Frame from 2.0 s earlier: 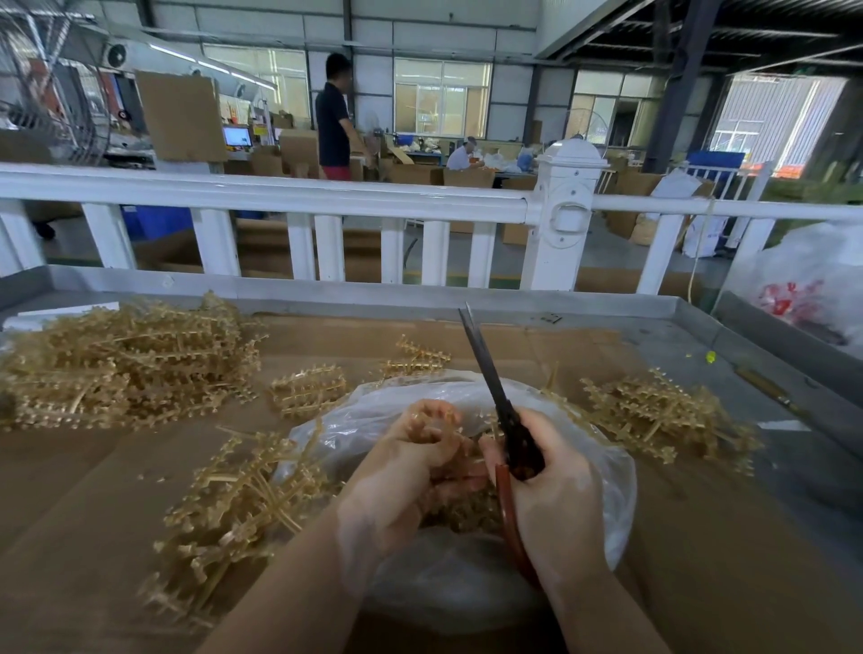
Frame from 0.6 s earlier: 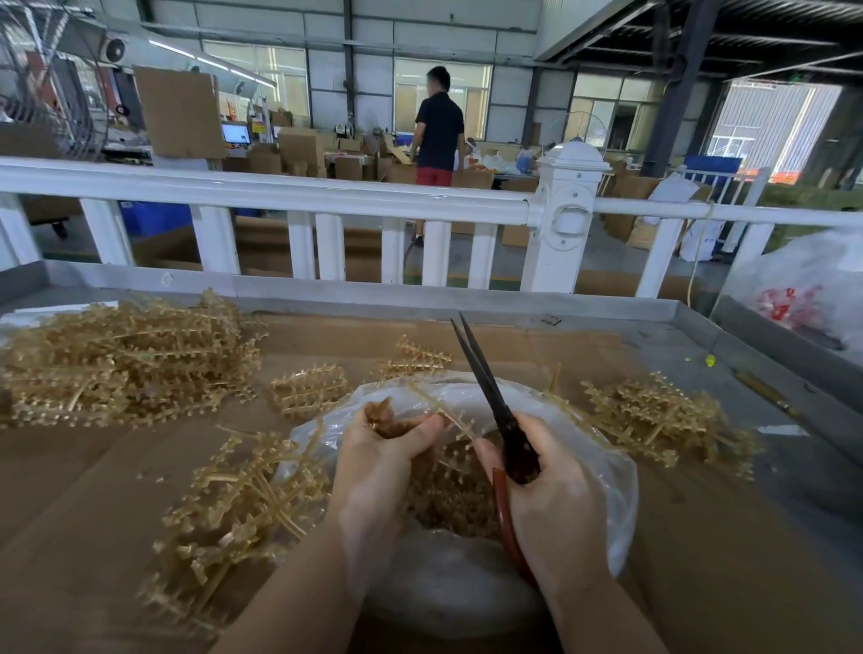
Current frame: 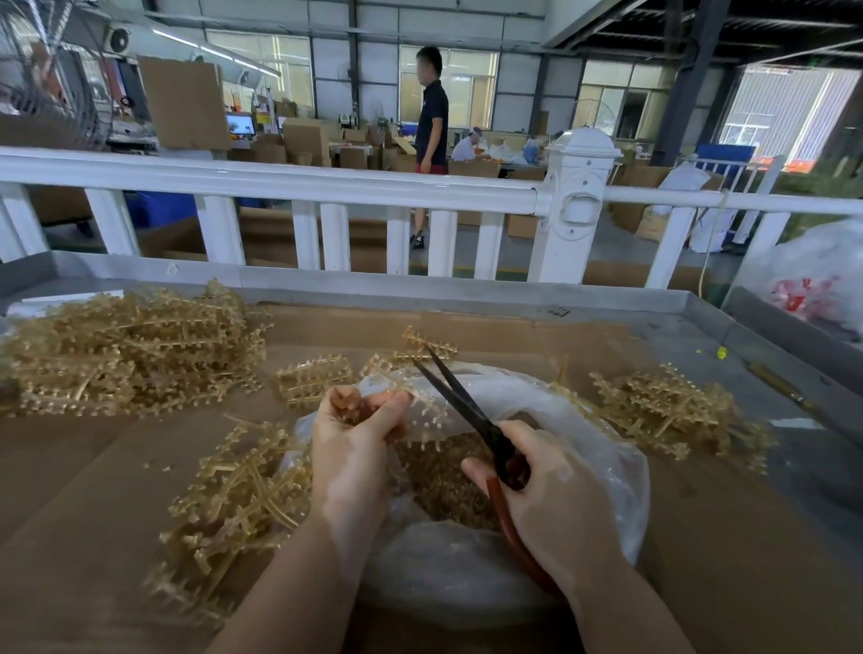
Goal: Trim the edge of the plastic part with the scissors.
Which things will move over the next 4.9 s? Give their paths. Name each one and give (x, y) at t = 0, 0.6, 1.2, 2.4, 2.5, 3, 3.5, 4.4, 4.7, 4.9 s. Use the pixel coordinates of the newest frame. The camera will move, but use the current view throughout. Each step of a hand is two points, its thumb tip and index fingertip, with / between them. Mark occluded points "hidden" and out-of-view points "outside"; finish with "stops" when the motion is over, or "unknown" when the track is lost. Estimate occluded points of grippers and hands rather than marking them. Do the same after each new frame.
black scissors with red handles: (499, 448) (493, 453) (484, 458) stops
translucent amber plastic sprue: (405, 398) (388, 396) (381, 397) (376, 402) (377, 400) (375, 397) (379, 395) (398, 390) stops
left hand: (411, 393)/(379, 396) (394, 391)/(362, 395) (391, 398)/(362, 403) (381, 395)/(359, 400) (381, 395)/(359, 400) (380, 392)/(355, 398) (378, 392)/(353, 404) (403, 407)/(379, 414) stops
right hand: (462, 461)/(479, 439) (458, 470)/(471, 434) (450, 482)/(464, 446) (449, 483)/(461, 443) (449, 481)/(461, 444) (450, 481)/(461, 445) (450, 485)/(462, 446) (448, 476)/(464, 455) (446, 477)/(465, 457) (445, 480)/(467, 462)

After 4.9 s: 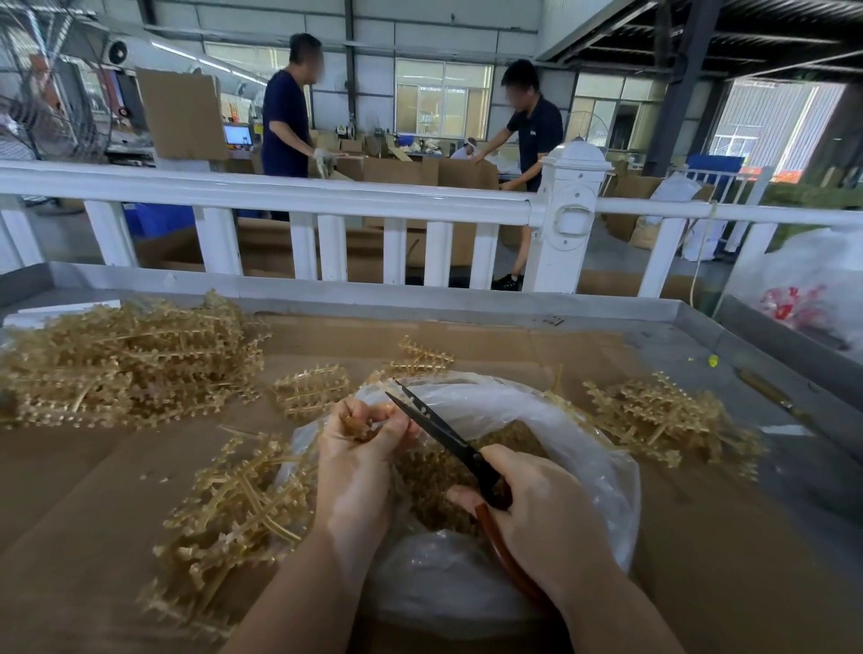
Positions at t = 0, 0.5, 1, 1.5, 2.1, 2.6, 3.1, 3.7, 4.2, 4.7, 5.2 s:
translucent amber plastic sprue: (402, 403) (407, 406) (408, 413) (416, 418) (421, 427) (429, 438) (437, 447) (440, 451) (443, 452) (441, 447) (442, 457)
left hand: (405, 417)/(378, 423) (405, 422)/(378, 421) (413, 418)/(384, 422) (419, 421)/(393, 422) (425, 429)/(396, 422) (436, 434)/(409, 425) (443, 447)/(421, 440) (443, 458)/(434, 441) (448, 467)/(436, 445) (428, 417)/(429, 409) (433, 426)/(432, 445)
right hand: (443, 489)/(464, 471) (448, 488)/(465, 471) (443, 489)/(468, 475) (450, 481)/(462, 459) (448, 480)/(464, 468) (448, 479)/(466, 465) (457, 479)/(463, 457) (460, 473)/(465, 456) (463, 469)/(465, 457) (461, 469)/(468, 459) (469, 474)/(462, 460)

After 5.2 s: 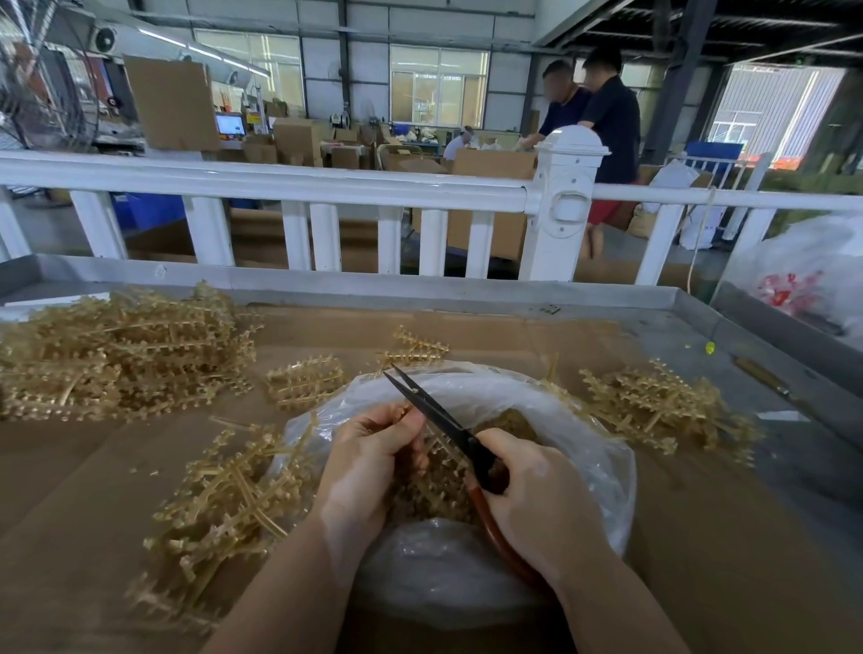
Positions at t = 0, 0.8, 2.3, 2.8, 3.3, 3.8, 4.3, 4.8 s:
black scissors with red handles: (479, 453) (495, 439) (474, 450) stops
translucent amber plastic sprue: (436, 446) (438, 411) (390, 376) (386, 376) (392, 377) stops
left hand: (427, 415)/(425, 435) (437, 437)/(415, 385) (389, 401)/(358, 386) (378, 397)/(355, 385) (388, 402)/(358, 393) (385, 407)/(360, 397) (384, 404)/(357, 392) (394, 406)/(366, 395)
right hand: (463, 463)/(456, 449) (479, 453)/(475, 438) (439, 476)/(452, 444) (438, 480)/(451, 448) (438, 479)/(453, 458) (436, 482)/(460, 469) (439, 478)/(461, 463) (439, 473)/(458, 459)

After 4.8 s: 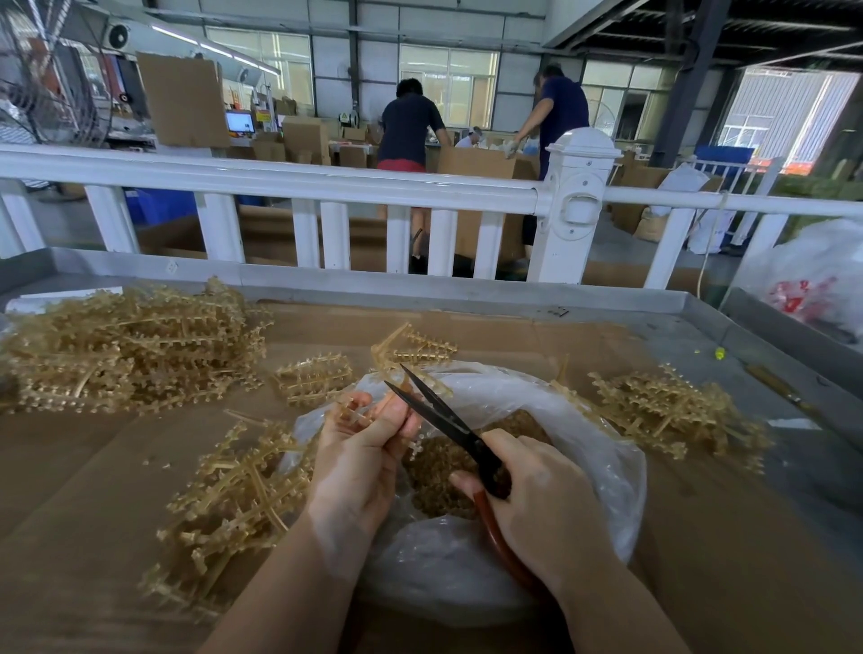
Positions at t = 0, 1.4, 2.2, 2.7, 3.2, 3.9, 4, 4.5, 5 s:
translucent amber plastic sprue: (407, 380) (424, 401) (434, 403) (434, 403) (429, 399) (434, 401) (434, 401) (432, 404) (441, 412)
left hand: (404, 404)/(376, 393) (415, 413)/(393, 395) (422, 418)/(401, 397) (421, 419)/(399, 397) (418, 415)/(396, 397) (422, 414)/(399, 397) (423, 414)/(401, 398) (425, 420)/(409, 376) (433, 418)/(425, 382)

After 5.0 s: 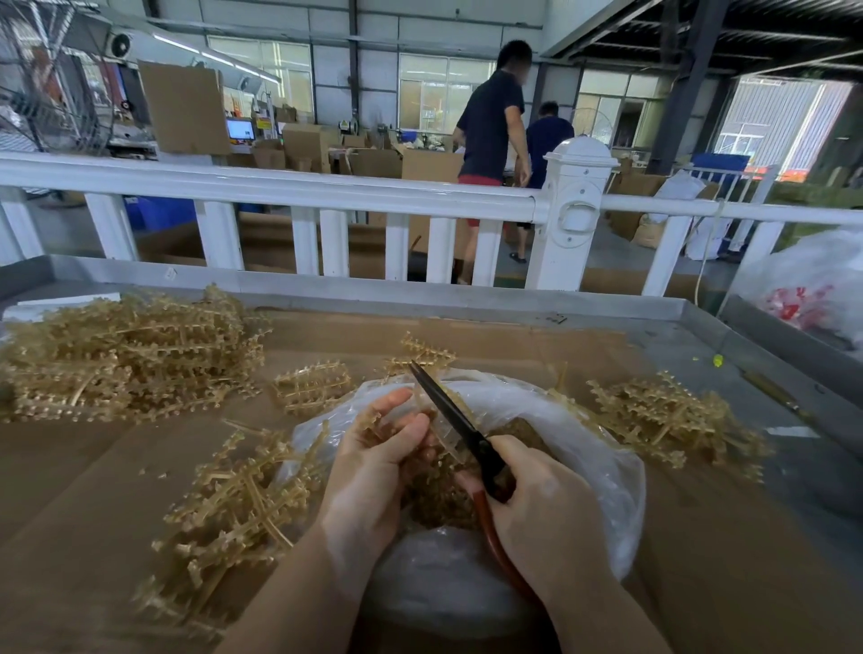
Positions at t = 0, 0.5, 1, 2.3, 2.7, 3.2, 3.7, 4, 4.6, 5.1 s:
left hand: (431, 427)/(423, 390) (422, 405)/(432, 402) (413, 401)/(418, 396) (412, 425)/(400, 377) (414, 432)/(404, 392) (426, 433)/(414, 396) (420, 437)/(381, 406) (422, 435)/(388, 409) (432, 441)/(401, 411) (413, 425)/(397, 415)
right hand: (460, 474)/(475, 457) (462, 481)/(474, 451) (461, 472)/(473, 448) (464, 491)/(470, 460) (460, 491)/(470, 470) (446, 482)/(466, 468) (442, 486)/(472, 477) (443, 485)/(470, 475) (446, 482)/(471, 472) (458, 480)/(478, 459)

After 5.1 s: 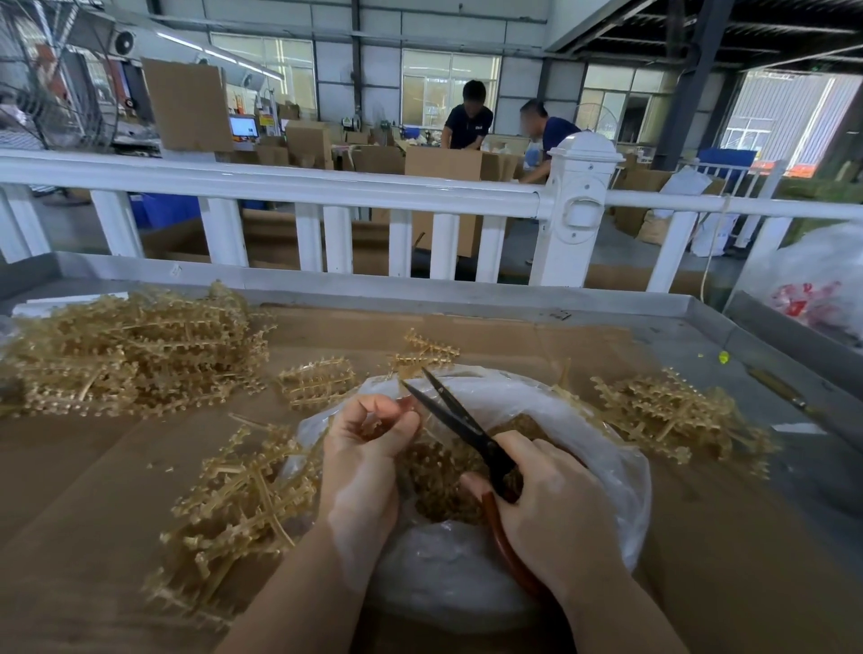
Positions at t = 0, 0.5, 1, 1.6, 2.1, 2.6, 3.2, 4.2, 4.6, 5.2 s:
translucent amber plastic sprue: (430, 422) (423, 405) (405, 384) (400, 387) (400, 385) (424, 402) (419, 396) stops
left hand: (418, 421)/(402, 411) (421, 418)/(403, 378) (412, 413)/(386, 379) (405, 416)/(375, 385) (409, 416)/(370, 383) (417, 423)/(381, 378) stops
right hand: (463, 476)/(483, 455) (469, 467)/(487, 454) (459, 483)/(474, 456) (458, 488)/(473, 468) (453, 487)/(484, 483) (456, 486)/(475, 471) (456, 480)/(472, 459) (449, 487)/(473, 468) (454, 494)/(480, 471) (451, 483)/(471, 462)

